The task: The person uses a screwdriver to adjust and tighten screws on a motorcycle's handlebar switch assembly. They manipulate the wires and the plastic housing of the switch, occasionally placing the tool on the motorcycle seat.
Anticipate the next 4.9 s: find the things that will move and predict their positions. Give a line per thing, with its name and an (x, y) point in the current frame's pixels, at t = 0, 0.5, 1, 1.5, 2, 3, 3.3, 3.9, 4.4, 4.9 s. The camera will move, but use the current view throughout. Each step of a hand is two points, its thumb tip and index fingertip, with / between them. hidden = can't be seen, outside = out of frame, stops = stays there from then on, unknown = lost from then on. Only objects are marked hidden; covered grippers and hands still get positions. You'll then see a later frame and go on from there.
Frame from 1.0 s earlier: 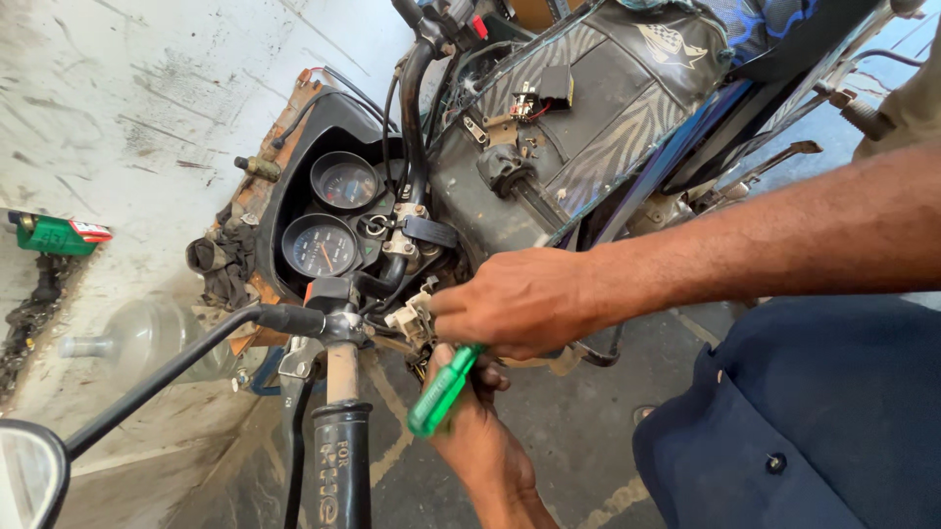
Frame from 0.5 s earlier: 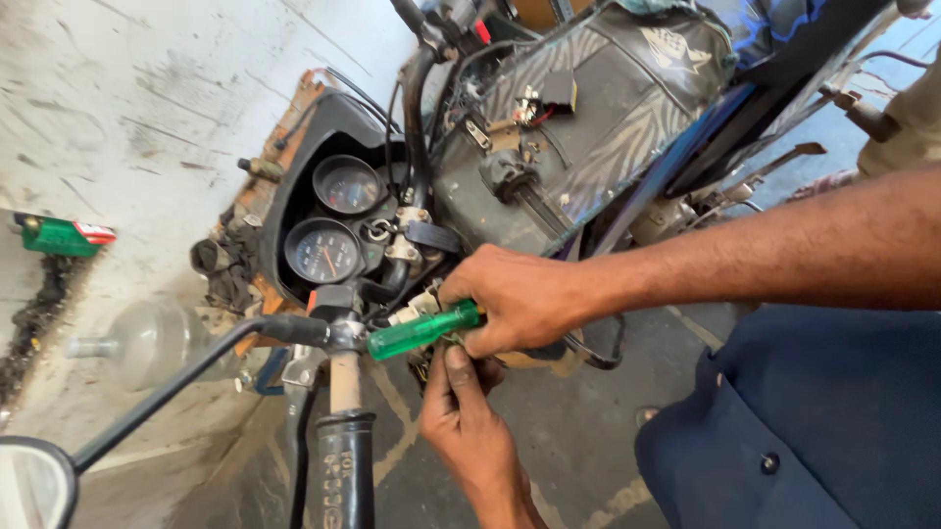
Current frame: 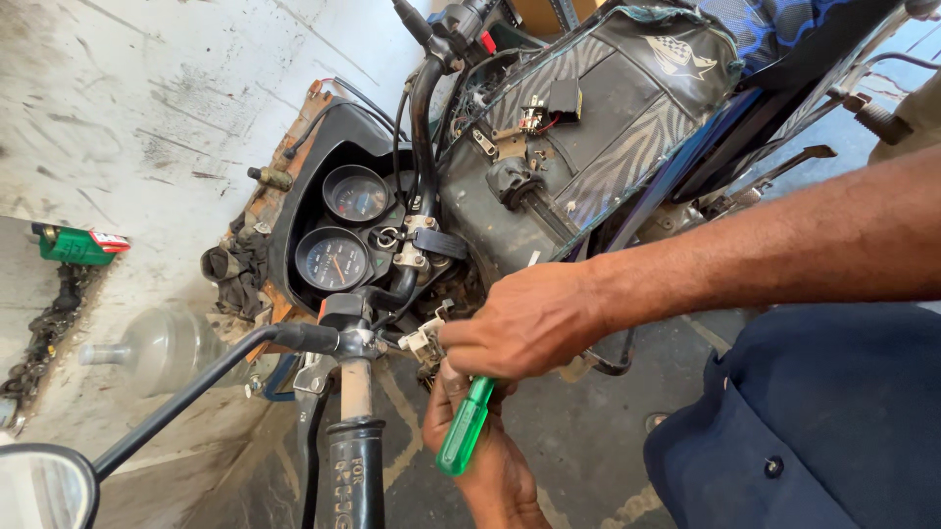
green-handled screwdriver with yellow shaft: (479, 391) (468, 362) (474, 383) (467, 354) (453, 351) (471, 354) (491, 302) (546, 374) (593, 412) (577, 418)
white plastic switch assembly with wires: (426, 344) (427, 347) (422, 352) (419, 350) (408, 345) (422, 341) (429, 356) (423, 371) (424, 375) (432, 376)
left hand: (446, 363)/(473, 347) (458, 374)/(474, 364) (451, 378)/(462, 360) (452, 392)/(460, 370) (447, 396)/(438, 369) (467, 389)/(451, 360) (482, 382)/(457, 370) (471, 384)/(448, 389) (469, 393)/(440, 402) (468, 392)/(444, 401)
right hand: (496, 378)/(485, 345) (495, 388)/(484, 356) (490, 385)/(472, 362) (478, 376)/(457, 361) (466, 375)/(447, 353) (477, 373)/(457, 349) (490, 331)/(501, 330) (560, 443)/(519, 349) (620, 445)/(552, 390) (613, 438)/(548, 408)

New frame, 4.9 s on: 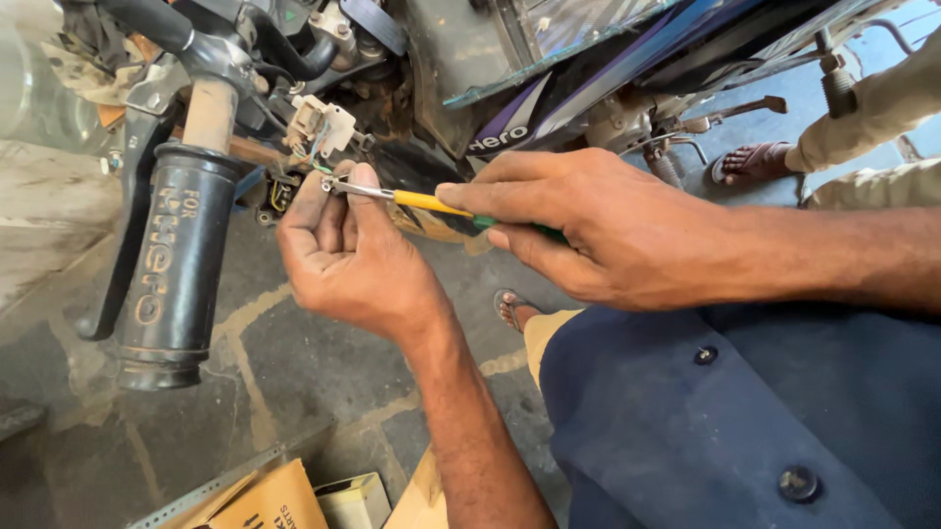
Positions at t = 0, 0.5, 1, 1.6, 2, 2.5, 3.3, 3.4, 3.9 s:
green-handled screwdriver with yellow shaft: (473, 215) (468, 196) (473, 196) (455, 188) (528, 162) (503, 183) (507, 167) (508, 164) (511, 152)
white plastic switch assembly with wires: (318, 138) (331, 124) (340, 120) (346, 119) (321, 141) (318, 128) (314, 109) (314, 105) (314, 115)
left hand: (358, 172)/(327, 176) (373, 159)/(345, 169) (380, 159)/(350, 164) (385, 162)/(354, 164) (352, 184)/(348, 169) (361, 172)/(362, 131) (354, 142)/(363, 99) (356, 137)/(367, 96) (356, 140)/(371, 110)
right hand: (503, 244)/(444, 195) (522, 238)/(463, 188) (521, 237)/(464, 189) (522, 239)/(460, 184) (537, 197)/(498, 141) (519, 207)/(470, 164) (524, 194)/(474, 151) (524, 192)/(478, 151) (553, 203)/(483, 130)

